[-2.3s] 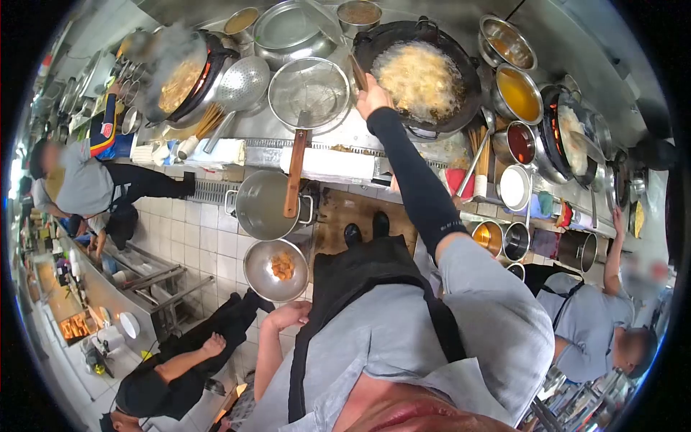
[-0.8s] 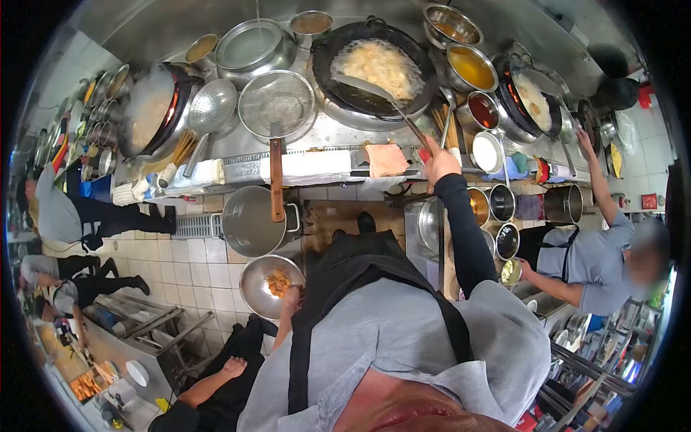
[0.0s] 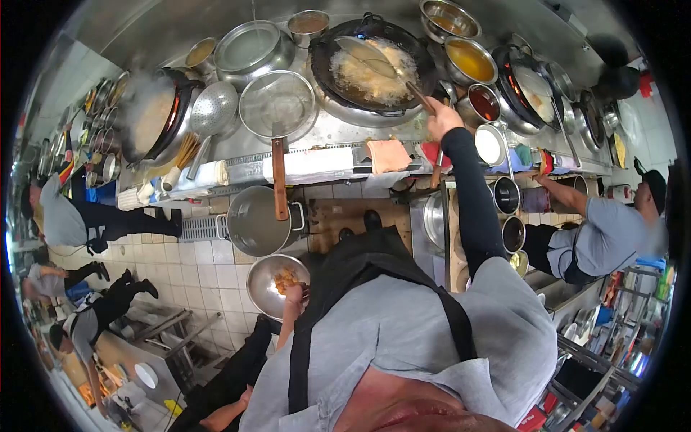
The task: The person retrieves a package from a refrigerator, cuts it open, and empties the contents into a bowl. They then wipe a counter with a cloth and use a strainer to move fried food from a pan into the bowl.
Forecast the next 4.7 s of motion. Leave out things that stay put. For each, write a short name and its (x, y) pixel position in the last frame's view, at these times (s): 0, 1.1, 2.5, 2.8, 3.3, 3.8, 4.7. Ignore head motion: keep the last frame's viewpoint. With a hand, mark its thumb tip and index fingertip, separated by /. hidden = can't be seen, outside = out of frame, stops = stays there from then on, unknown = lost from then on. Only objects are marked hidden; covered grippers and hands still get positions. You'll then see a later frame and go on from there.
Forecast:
fine mesh skimmer with short wooden handle: (374, 60) (391, 53) (413, 62) (425, 63) (419, 53) (421, 69) (417, 48)
left hand: (304, 284)/(306, 284) (316, 257)/(319, 257) (339, 265)/(338, 265) (326, 267)/(328, 267) (308, 264)/(312, 263) (307, 261)/(311, 261) (313, 255)/(315, 256)
right hand: (435, 118)/(430, 99) (439, 129)/(440, 112) (446, 119)/(439, 111) (450, 127)/(449, 117) (443, 122)/(448, 107) (437, 134)/(442, 124) (445, 124)/(450, 104)

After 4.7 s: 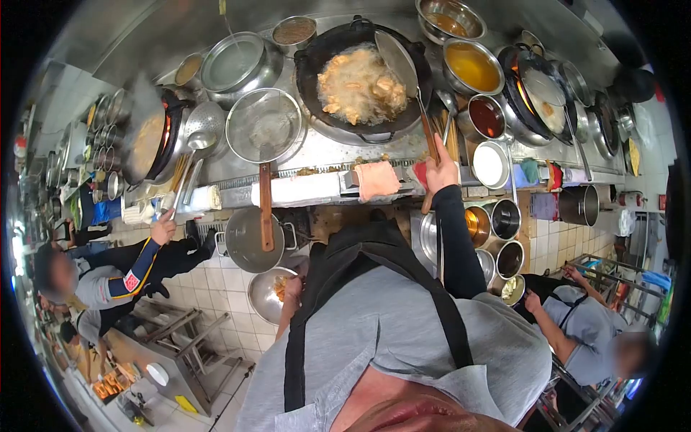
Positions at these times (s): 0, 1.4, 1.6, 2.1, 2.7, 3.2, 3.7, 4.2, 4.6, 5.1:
fine mesh skimmer with short wooden handle: (401, 67) (338, 89) (344, 85) (369, 47) (366, 81) (375, 41) (423, 78) (401, 93) (417, 76) (424, 69)
left hand: (303, 276)/(306, 277) (297, 273)/(300, 274) (299, 281)/(302, 281) (304, 298)/(307, 297) (300, 294)/(303, 292) (295, 287)/(298, 286) (296, 295)/(298, 293) (288, 278)/(292, 274) (296, 289)/(299, 288) (294, 281)/(296, 281)
right hand: (431, 158)/(438, 134) (398, 175)/(397, 147) (403, 168)/(402, 139) (425, 113)/(415, 88) (462, 128)/(441, 101) (412, 113)/(421, 98) (440, 153)/(445, 139) (437, 161)/(439, 149) (440, 162)/(448, 148) (439, 156)/(451, 138)

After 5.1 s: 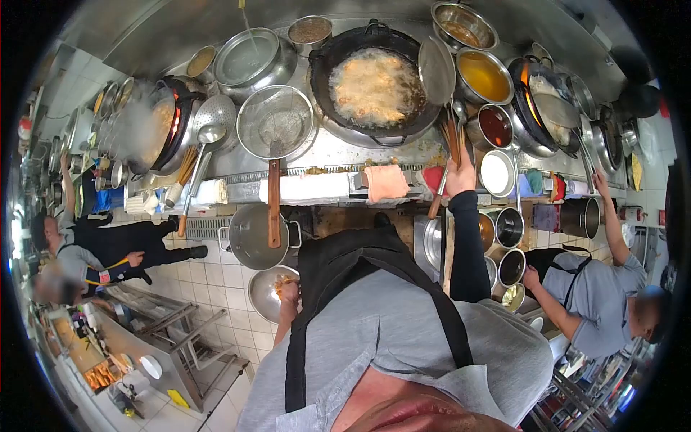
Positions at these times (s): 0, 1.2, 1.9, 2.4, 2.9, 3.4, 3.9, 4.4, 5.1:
fine mesh skimmer with short wooden handle: (437, 76) (412, 68) (367, 84) (387, 74) (402, 86) (290, 109) (349, 168) stops
left hand: (297, 279)/(300, 279) (304, 293)/(306, 291) (288, 274)/(291, 272) (286, 306)/(289, 305) (280, 301)/(285, 301) (280, 299)/(281, 296) (298, 317)/(300, 317) (326, 317)/(328, 317) (323, 309)/(324, 310)
right hand: (451, 162)/(463, 145) (447, 149)/(453, 125) (417, 177)/(420, 151) (419, 173)/(422, 146) (411, 171)/(418, 144) (308, 201)/(312, 184) (386, 215)/(388, 217) (429, 191)/(428, 194) (440, 187)/(436, 192)

